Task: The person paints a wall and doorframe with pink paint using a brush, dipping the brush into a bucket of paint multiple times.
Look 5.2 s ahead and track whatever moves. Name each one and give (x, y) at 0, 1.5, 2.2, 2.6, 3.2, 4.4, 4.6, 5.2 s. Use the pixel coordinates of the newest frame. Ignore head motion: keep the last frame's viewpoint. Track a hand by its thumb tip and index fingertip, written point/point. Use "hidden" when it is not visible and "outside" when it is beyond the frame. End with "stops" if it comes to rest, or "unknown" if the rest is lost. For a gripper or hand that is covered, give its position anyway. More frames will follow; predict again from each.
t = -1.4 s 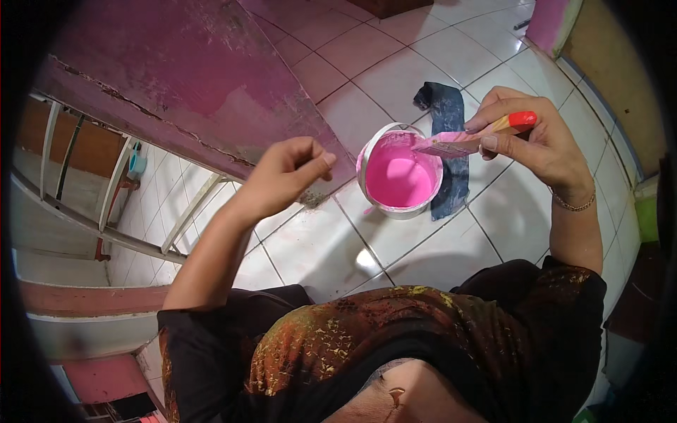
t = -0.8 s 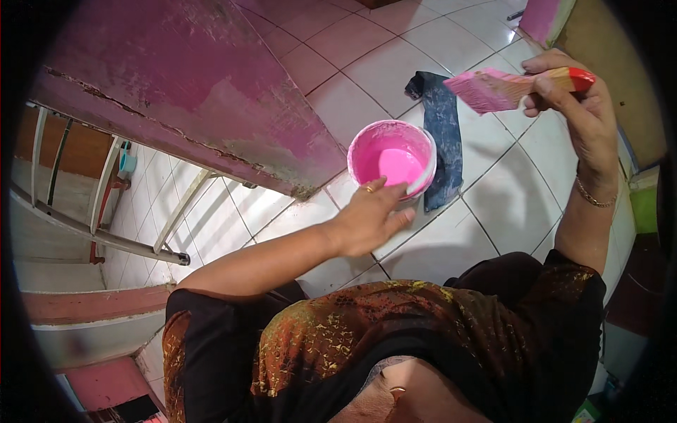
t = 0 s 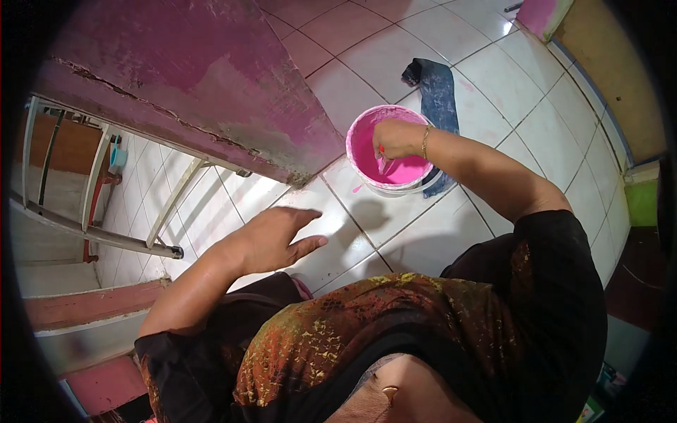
paintbrush with red-tipped wooden handle: (383, 162) (445, 155) (366, 147) (293, 115) (294, 131) (272, 65) outside (327, 149)
left hand: (324, 242)/(316, 215) (156, 193)/(161, 173) (135, 142)/(150, 131) (138, 132)/(155, 123) (133, 129)/(176, 109) (136, 126)/(185, 103) (137, 127)/(183, 110) (141, 122)/(183, 109)
right hand: (388, 158)/(380, 155) (474, 154)/(462, 150) (390, 166)/(396, 169) (310, 121)/(320, 131) (305, 137)/(320, 142) (297, 77)/(317, 85) (237, 22)/(258, 26) (336, 164)/(349, 161)

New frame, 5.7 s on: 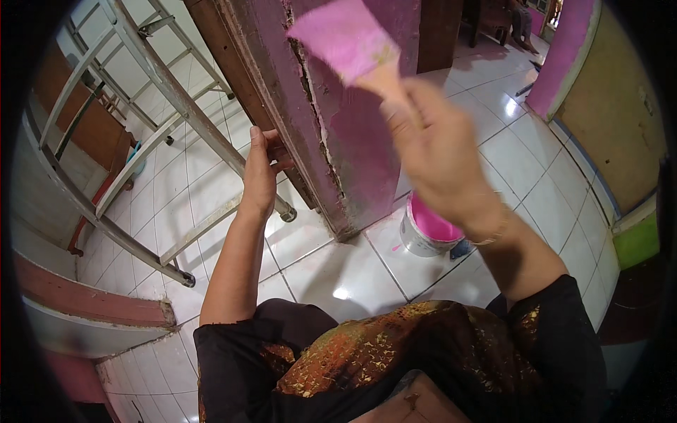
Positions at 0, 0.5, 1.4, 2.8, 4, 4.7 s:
paintbrush with red-tipped wooden handle: (376, 69) (398, 204) (400, 123) (436, 107) (443, 146) (433, 137)
left hand: (254, 126)/(288, 136) (253, 131)/(289, 135) (255, 130)/(291, 134) (253, 132)/(286, 142) (253, 135)/(278, 131) (227, 112)/(249, 109)
right hand: (392, 111)/(399, 110) (416, 223)/(416, 217) (429, 174)/(421, 124) (457, 148)/(455, 112) (462, 157)/(459, 170) (460, 170)/(444, 139)

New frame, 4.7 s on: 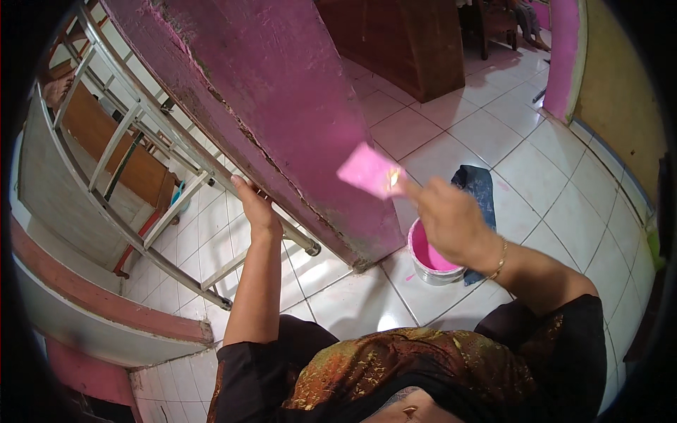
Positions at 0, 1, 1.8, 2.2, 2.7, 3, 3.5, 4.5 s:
paintbrush with red-tipped wooden handle: (394, 181) (331, 56) (335, 161) (243, 53) (302, 95) (293, 127) (255, 82) hidden
left hand: (235, 175)/(257, 166) (245, 179)/(265, 160) (255, 177)/(275, 158) (254, 176)/(272, 158) (255, 177)/(273, 160) (256, 176)/(274, 159) (253, 174)/(273, 158) (253, 172)/(272, 153)
right hand: (425, 208)/(404, 181) (375, 108)/(350, 68) (364, 199)/(338, 163) (296, 98)/(261, 66) (353, 146)/(312, 109) (331, 162)/(307, 132) (305, 124)/(272, 96) outside

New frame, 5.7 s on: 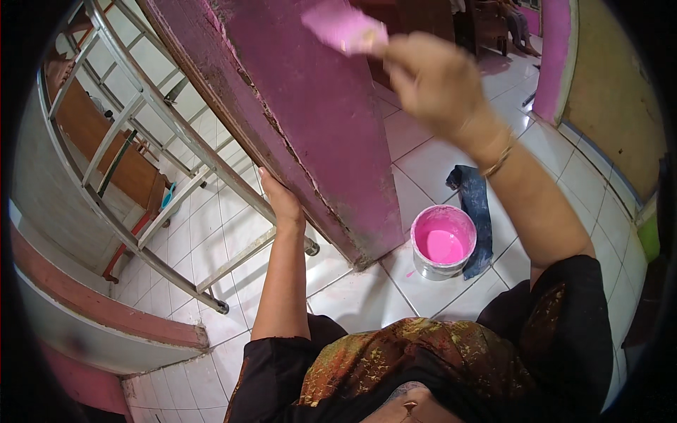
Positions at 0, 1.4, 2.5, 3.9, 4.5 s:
paintbrush with red-tipped wooden handle: (367, 38) (444, 246) (465, 227) (474, 224) (463, 226)
left hand: (261, 166)/(280, 148) (253, 168)/(263, 148) (253, 172)/(259, 144) (255, 171)/(267, 147) (254, 169)/(273, 149)
right hand: (400, 67)/(384, 51) (451, 238)/(450, 236) (487, 228)/(477, 223) (486, 224)/(485, 226) (479, 230)/(473, 231)

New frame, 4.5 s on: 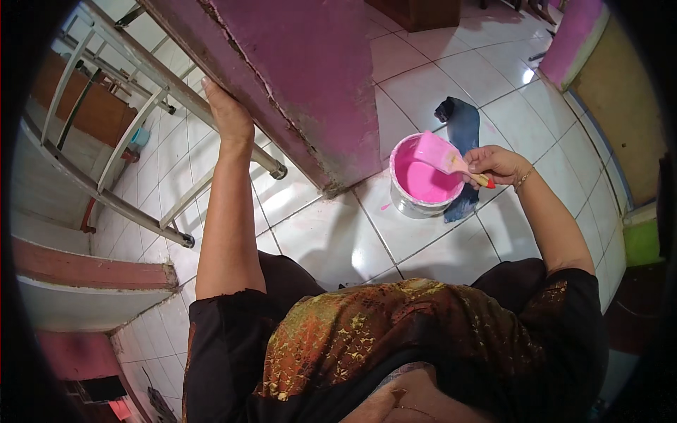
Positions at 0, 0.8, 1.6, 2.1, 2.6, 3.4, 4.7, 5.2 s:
paintbrush with red-tipped wooden handle: (454, 163) (384, 149) (394, 158) (417, 99) (411, 138) (461, 140) (444, 164) (462, 152)
left hand: (201, 78)/(229, 54) (205, 77)/(234, 54) (205, 77)/(231, 54) (203, 82)/(223, 61) (203, 82)/(217, 74) (202, 79)/(218, 69) (385, 182)/(399, 183) (367, 187)/(392, 211)
right hand: (472, 171)/(464, 170) (405, 156)/(402, 159) (402, 156)/(400, 159) (447, 107)/(441, 107) (441, 136)/(429, 134) (497, 147)/(486, 143) (449, 167)/(445, 160) (460, 159)/(464, 157)

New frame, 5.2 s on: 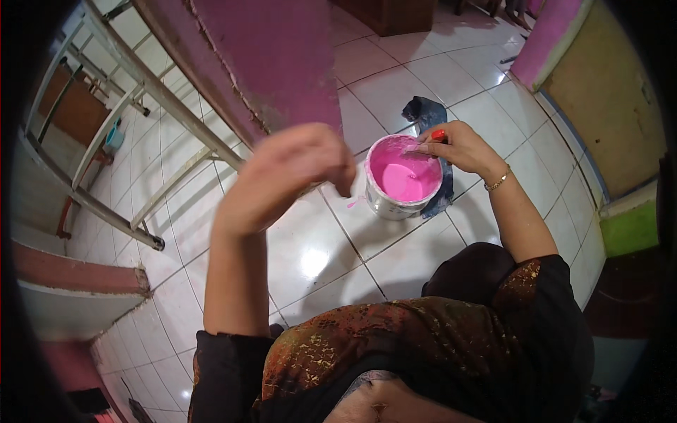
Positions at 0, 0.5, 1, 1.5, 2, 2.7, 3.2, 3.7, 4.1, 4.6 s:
paintbrush with red-tipped wooden handle: (423, 143) (418, 158) (412, 168) (385, 165) (309, 158) (269, 106) (264, 98) (270, 108) (253, 22) (308, 159)
right hand: (422, 150)/(426, 149) (415, 162)/(419, 162) (418, 171)/(416, 165) (401, 185)/(380, 169) (323, 169)/(306, 162) (291, 129)/(268, 116) (283, 115)/(265, 104) (286, 113)/(273, 104) (292, 76)/(262, 52) (334, 179)/(317, 167)

